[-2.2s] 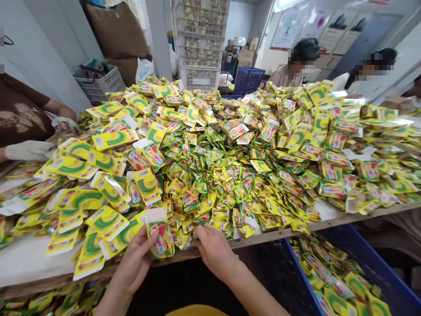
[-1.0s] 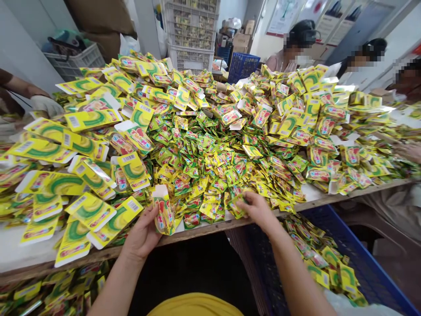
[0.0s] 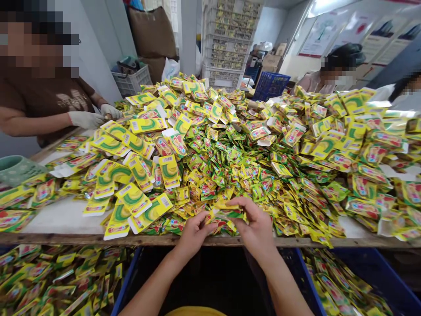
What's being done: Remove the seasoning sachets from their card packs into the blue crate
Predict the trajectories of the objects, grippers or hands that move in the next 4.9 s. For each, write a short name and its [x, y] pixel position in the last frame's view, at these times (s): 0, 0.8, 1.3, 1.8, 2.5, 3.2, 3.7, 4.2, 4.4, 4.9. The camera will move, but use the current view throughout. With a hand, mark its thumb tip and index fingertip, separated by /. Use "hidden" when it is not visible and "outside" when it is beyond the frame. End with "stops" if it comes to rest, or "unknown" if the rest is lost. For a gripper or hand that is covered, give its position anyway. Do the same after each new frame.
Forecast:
yellow card pack with white flap: [212, 219] [211, 220] [211, 221] [211, 220] [205, 222] [209, 221] [207, 224] [165, 242] [74, 290] hidden
yellow card pack with white flap: [151, 212] [151, 212] [151, 212] [151, 212] [151, 212] [151, 212] [151, 212] [151, 212] [151, 212] [155, 201]
small yellow-green seasoning sachets: [230, 211] [216, 211] [213, 207] hidden hidden hidden hidden hidden hidden hidden
left hand: [218, 223]/[217, 223] [215, 222]/[217, 217] [217, 229]/[216, 221] [214, 224]/[215, 214] [203, 214]/[205, 207] [206, 213]/[209, 210] [203, 225]/[209, 217] [158, 235]/[163, 223] [79, 294]/[82, 289] [149, 210]/[163, 197]
right hand: [235, 215]/[234, 206] [215, 212]/[210, 210] [213, 214]/[206, 217] [211, 218]/[208, 223] [211, 211]/[206, 208] [209, 210]/[209, 210] [213, 222]/[204, 218] [265, 223]/[272, 224] [250, 220]/[254, 210] [254, 225]/[260, 223]

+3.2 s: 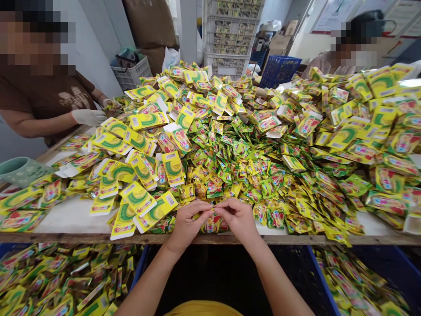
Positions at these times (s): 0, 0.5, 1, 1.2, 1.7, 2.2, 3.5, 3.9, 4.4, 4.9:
yellow card pack with white flap: [213, 221] [212, 224] [169, 244] [83, 291] hidden hidden hidden hidden hidden hidden
yellow card pack with white flap: [157, 212] [157, 212] [157, 212] [157, 212] [157, 202] [211, 212] [213, 222] [211, 222] [210, 223] [215, 222]
left hand: [210, 213]/[214, 209] [207, 225]/[214, 217] [161, 237]/[166, 224] [88, 295]/[91, 289] [151, 210]/[165, 197] [212, 215]/[220, 191] [211, 221]/[214, 212] [211, 221]/[215, 211] [209, 216]/[212, 209] [211, 214]/[212, 210]
right hand: [213, 209]/[213, 210] [218, 223]/[209, 218] [272, 220]/[280, 221] [256, 217]/[260, 206] [261, 223]/[267, 220] [214, 227]/[214, 215] [222, 214]/[216, 215] [212, 223]/[209, 225] [217, 215]/[214, 209] [216, 212]/[215, 210]

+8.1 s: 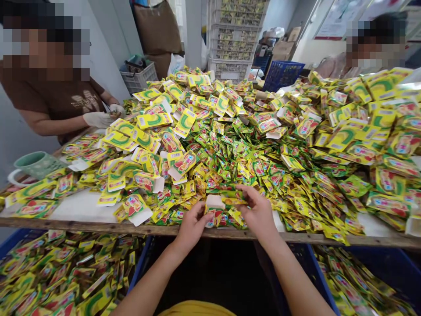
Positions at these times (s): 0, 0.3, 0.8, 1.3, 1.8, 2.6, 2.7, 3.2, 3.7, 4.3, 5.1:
yellow card pack with white flap: [134, 208] [134, 208] [134, 208] [134, 208] [134, 208] [134, 208] [134, 208] [134, 208] [134, 208] [134, 208] [210, 209]
small yellow-green seasoning sachets: [236, 198] [244, 190] [215, 203] [215, 203] [215, 205] hidden hidden hidden hidden hidden hidden
small yellow-green seasoning sachets: hidden hidden hidden hidden hidden hidden hidden hidden hidden [236, 184] [219, 196]
left hand: [214, 214]/[214, 208] [213, 213]/[212, 209] [215, 214]/[215, 211] [213, 213]/[210, 218] [214, 214]/[213, 214] [209, 213]/[213, 207] [206, 210]/[209, 204] [208, 213]/[213, 208] [207, 218]/[216, 208] [90, 257]/[105, 238] [213, 212]/[212, 194]
right hand: [237, 203]/[235, 188] [241, 198]/[245, 182] [226, 209]/[216, 207] [215, 204]/[216, 203] [215, 207]/[217, 207] [214, 213]/[211, 209] [213, 211]/[209, 205] [213, 211]/[210, 208] [259, 199]/[268, 199] [234, 192]/[233, 187] [217, 197]/[217, 191]

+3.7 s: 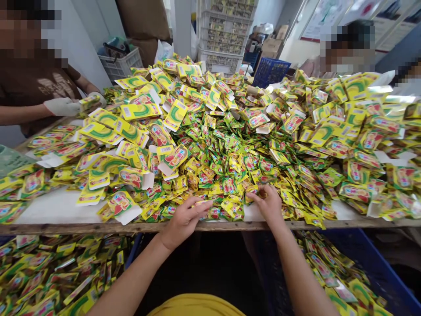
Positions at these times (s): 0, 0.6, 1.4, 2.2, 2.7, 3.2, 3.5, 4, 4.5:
yellow card pack with white flap: [122, 205] [122, 205] [204, 204] [199, 206] [203, 209] [201, 207] [205, 206] [200, 208] [203, 209]
small yellow-green seasoning sachets: hidden [230, 178] [214, 191] [203, 185] [202, 198] hidden hidden hidden hidden
left hand: [202, 213]/[211, 202] [73, 260]/[90, 239] [208, 206]/[206, 188] [207, 208]/[201, 198] [211, 214]/[209, 205] [207, 211]/[208, 202] [199, 200]/[207, 193] [199, 199]/[199, 192] [201, 201]/[204, 196]
right hand: [251, 192]/[260, 192] [228, 186]/[226, 182] [212, 191]/[212, 185] [201, 199]/[199, 203] [198, 202]/[196, 207] [197, 208]/[200, 214] [210, 193]/[208, 191] [204, 198]/[202, 194] [203, 197]/[204, 199]

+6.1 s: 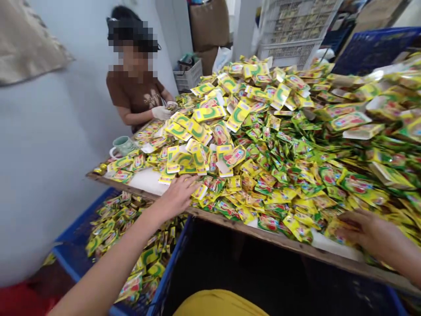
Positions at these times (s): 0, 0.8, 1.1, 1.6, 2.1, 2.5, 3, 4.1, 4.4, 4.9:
yellow card pack with white flap: [193, 188] [253, 201] [253, 203] [248, 206] [245, 208] [246, 209] [245, 213] [256, 211] [255, 210] [255, 217]
small yellow-green seasoning sachets: [342, 228] [292, 192] [262, 198] hidden hidden hidden hidden hidden hidden hidden
left hand: [188, 196]/[203, 183] [261, 204]/[261, 196] [257, 208]/[257, 200] [254, 210]/[252, 200] [246, 200]/[246, 197] [246, 199]/[247, 193] [244, 216]/[247, 211] [260, 215]/[261, 206] [257, 213]/[256, 194] [254, 212]/[259, 208]
right hand: [331, 211]/[338, 219] [290, 195]/[290, 188] [262, 200]/[256, 199] [251, 206]/[253, 213] [254, 200]/[249, 197] [253, 198]/[250, 197] [256, 215]/[249, 208] [263, 209]/[256, 211] [262, 210]/[254, 209] [264, 213]/[257, 209]

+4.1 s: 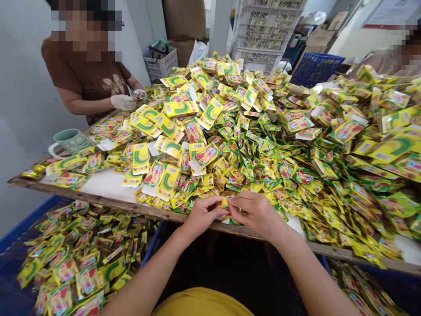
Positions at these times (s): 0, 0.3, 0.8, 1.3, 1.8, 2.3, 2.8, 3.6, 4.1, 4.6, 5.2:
yellow card pack with white flap: [225, 208] [225, 207] [224, 214] [216, 211] [100, 245] hidden hidden hidden hidden hidden hidden
yellow card pack with white flap: [168, 182] [168, 182] [168, 182] [168, 182] [168, 182] [168, 182] [168, 182] [159, 171] [227, 208] stops
small green and red seasoning sachets: hidden hidden hidden hidden hidden hidden hidden [243, 214] [243, 209] [242, 192] [229, 195]
left hand: [229, 211]/[230, 202] [226, 210]/[226, 191] [223, 210]/[227, 205] [218, 212]/[222, 207] [102, 232]/[95, 231] [227, 201]/[225, 199] [219, 197]/[219, 194] [164, 175]/[158, 171] [226, 216]/[228, 207] [230, 202]/[228, 205] [234, 213]/[232, 207]
right hand: [231, 206]/[225, 208] [230, 207]/[223, 206] [232, 210]/[225, 206] [226, 212]/[217, 211] [234, 178]/[234, 175] [241, 197]/[241, 195] [225, 218]/[215, 213] [236, 210]/[237, 209] [239, 211]/[239, 212] [239, 194]/[235, 189] [238, 206]/[229, 209]

